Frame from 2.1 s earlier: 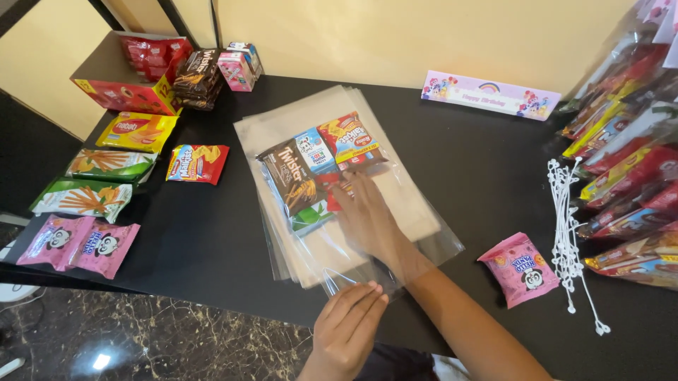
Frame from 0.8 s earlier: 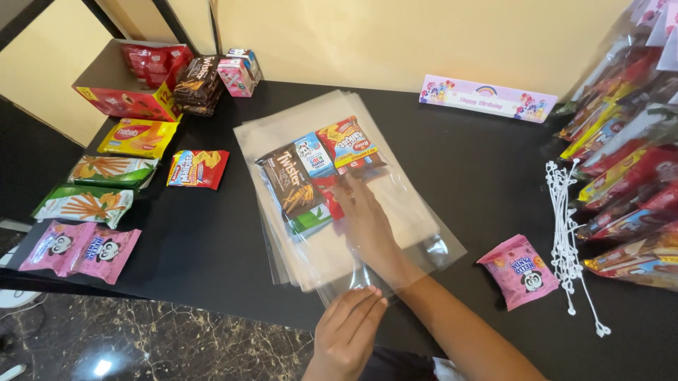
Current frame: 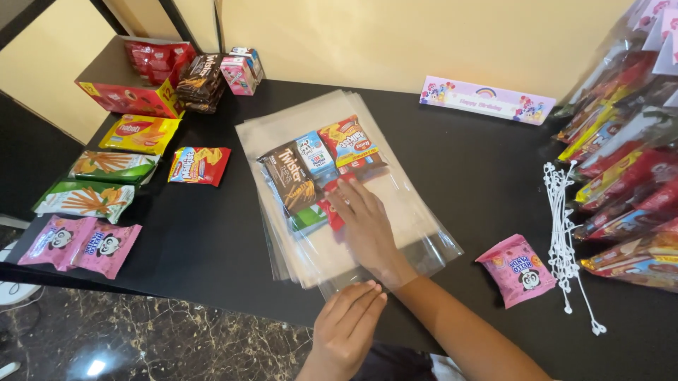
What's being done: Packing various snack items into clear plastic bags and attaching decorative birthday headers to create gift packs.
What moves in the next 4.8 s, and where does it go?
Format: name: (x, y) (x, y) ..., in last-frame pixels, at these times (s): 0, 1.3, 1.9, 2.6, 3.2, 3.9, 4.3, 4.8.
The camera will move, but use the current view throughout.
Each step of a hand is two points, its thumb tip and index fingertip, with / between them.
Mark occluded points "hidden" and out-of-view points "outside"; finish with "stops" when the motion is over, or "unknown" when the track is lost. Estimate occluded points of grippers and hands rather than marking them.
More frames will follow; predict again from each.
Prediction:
pink Hello Panda packet: (516, 271) (516, 271) (516, 271) (433, 350) (377, 210) (380, 198) (377, 190) (377, 190)
red Good Time cookie packet: (339, 204) (326, 193) (339, 185) stops
left hand: (381, 302)/(385, 298) (371, 308)/(378, 296) (373, 299)/(373, 297) (355, 309)/(398, 269) (368, 311)/(397, 275) (367, 308)/(397, 277) (370, 306)/(397, 280) (372, 306)/(396, 279)
right hand: (343, 225)/(329, 195) (324, 211)/(326, 182) (495, 309)/(494, 286) (424, 380)/(409, 330) (361, 226)/(373, 196) (370, 217)/(369, 189) (375, 218)/(367, 186) (375, 220)/(371, 186)

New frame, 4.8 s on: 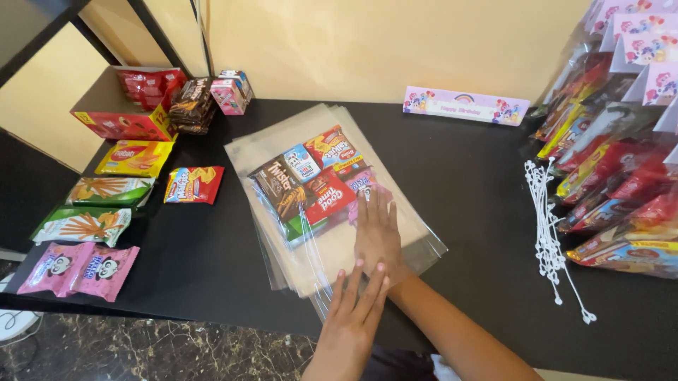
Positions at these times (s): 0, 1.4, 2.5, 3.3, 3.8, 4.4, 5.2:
pink Hello Panda packet: (367, 196) (367, 192) (372, 185) (368, 179) stops
left hand: (367, 307)/(387, 279) (398, 324)/(399, 286) (371, 225)/(365, 192) (372, 228)/(365, 193) (377, 241)/(366, 193) (375, 241)/(370, 196) (375, 229)/(375, 202)
right hand: (367, 226)/(361, 193) (348, 221)/(366, 188) (365, 231)/(370, 193) (372, 248)/(383, 213) (441, 240)/(439, 246) (419, 212)/(417, 207) (425, 215)/(421, 204)

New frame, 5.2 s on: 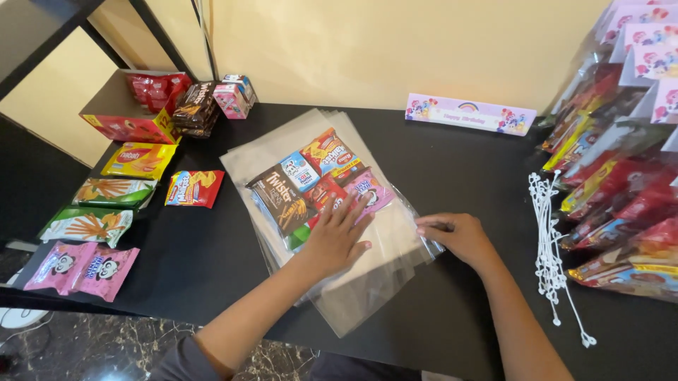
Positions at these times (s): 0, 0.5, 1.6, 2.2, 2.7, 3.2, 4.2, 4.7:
clear plastic bag of snacks: (343, 220) (341, 219) (355, 202) (359, 176) (381, 131) (375, 95) (412, 204) (417, 231)
pink Hello Panda packet: (368, 195) (368, 195) (374, 177) (362, 141) (343, 101) (338, 94) (378, 194) (382, 226)
red Good Time cookie packet: (327, 199) (327, 199) (344, 198) (347, 172) (345, 143) (377, 128) (416, 190) (417, 211)
left hand: (371, 243)/(372, 215) (396, 203)/(411, 193) (398, 161)/(403, 161) (388, 121)/(388, 120) (349, 66)/(347, 60) (302, 60)/(294, 63) (330, 216)/(337, 214) (363, 313)/(375, 295)
right hand: (422, 230)/(419, 219) (433, 228)/(429, 220) (331, 312)/(333, 332) (344, 255)/(360, 232) (391, 189)/(389, 177) (464, 117)/(483, 107) (491, 214)/(490, 209) (506, 265)/(504, 248)

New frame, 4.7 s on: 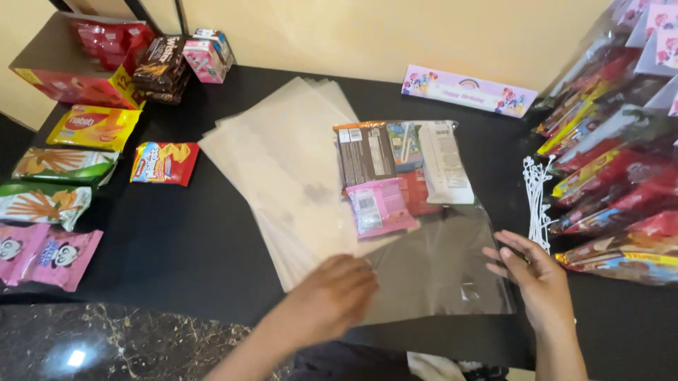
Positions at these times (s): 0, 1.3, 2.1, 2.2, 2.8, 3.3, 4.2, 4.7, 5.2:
pink Hello Panda packet: (381, 207) (381, 207) (372, 210) (371, 209) (370, 211) (370, 208) (366, 212) (365, 216) (374, 228)
left hand: (362, 304)/(376, 285) (400, 318)/(399, 321) (406, 325)/(399, 332) (405, 326)/(398, 333) (398, 281)/(402, 250) (393, 270)/(397, 220) (390, 273)/(398, 227) stops
right hand: (505, 252)/(502, 235) (422, 302)/(404, 267) (370, 224)/(364, 199) (375, 228)/(364, 203) (373, 240)/(370, 205) (373, 239)/(374, 205) (379, 245)/(382, 210) (378, 249)/(384, 211) (427, 344)/(429, 304)

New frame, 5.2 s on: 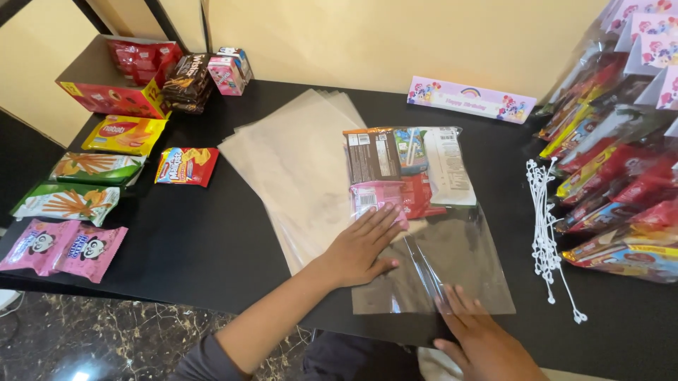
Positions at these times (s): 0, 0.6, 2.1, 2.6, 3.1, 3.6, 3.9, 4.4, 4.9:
left hand: (398, 262)/(404, 222) (396, 264)/(404, 224) (367, 322)/(362, 293) (337, 313)/(359, 290) (353, 281)/(349, 278) (353, 275)/(350, 277) (347, 281)/(342, 288) (344, 294)/(349, 285) (436, 326)/(418, 283)
right hand: (437, 339)/(439, 300) (485, 269)/(483, 259) (512, 307)/(499, 292) (513, 298)/(505, 293) (503, 281)/(505, 272) (497, 281)/(495, 279) (493, 293)/(505, 293) (494, 300)/(489, 298) (491, 299)/(486, 295)

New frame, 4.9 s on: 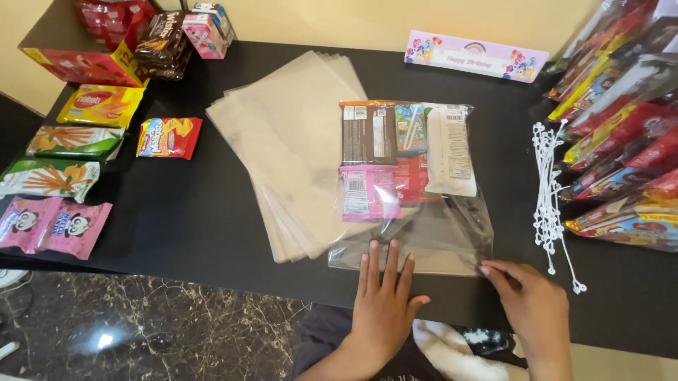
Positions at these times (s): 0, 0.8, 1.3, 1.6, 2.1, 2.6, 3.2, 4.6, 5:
left hand: (431, 298)/(413, 255) (426, 293)/(415, 256) (425, 295)/(410, 253) (424, 296)/(407, 253) (420, 294)/(396, 251) (411, 293)/(390, 253) stops
right hand: (489, 270)/(484, 266) (489, 267)/(487, 260) (492, 265)/(485, 259) (491, 265)/(485, 258) (488, 266)/(489, 256) (488, 267)/(485, 256) (475, 268)/(487, 258) (443, 300)/(449, 272) (418, 319)/(429, 273)

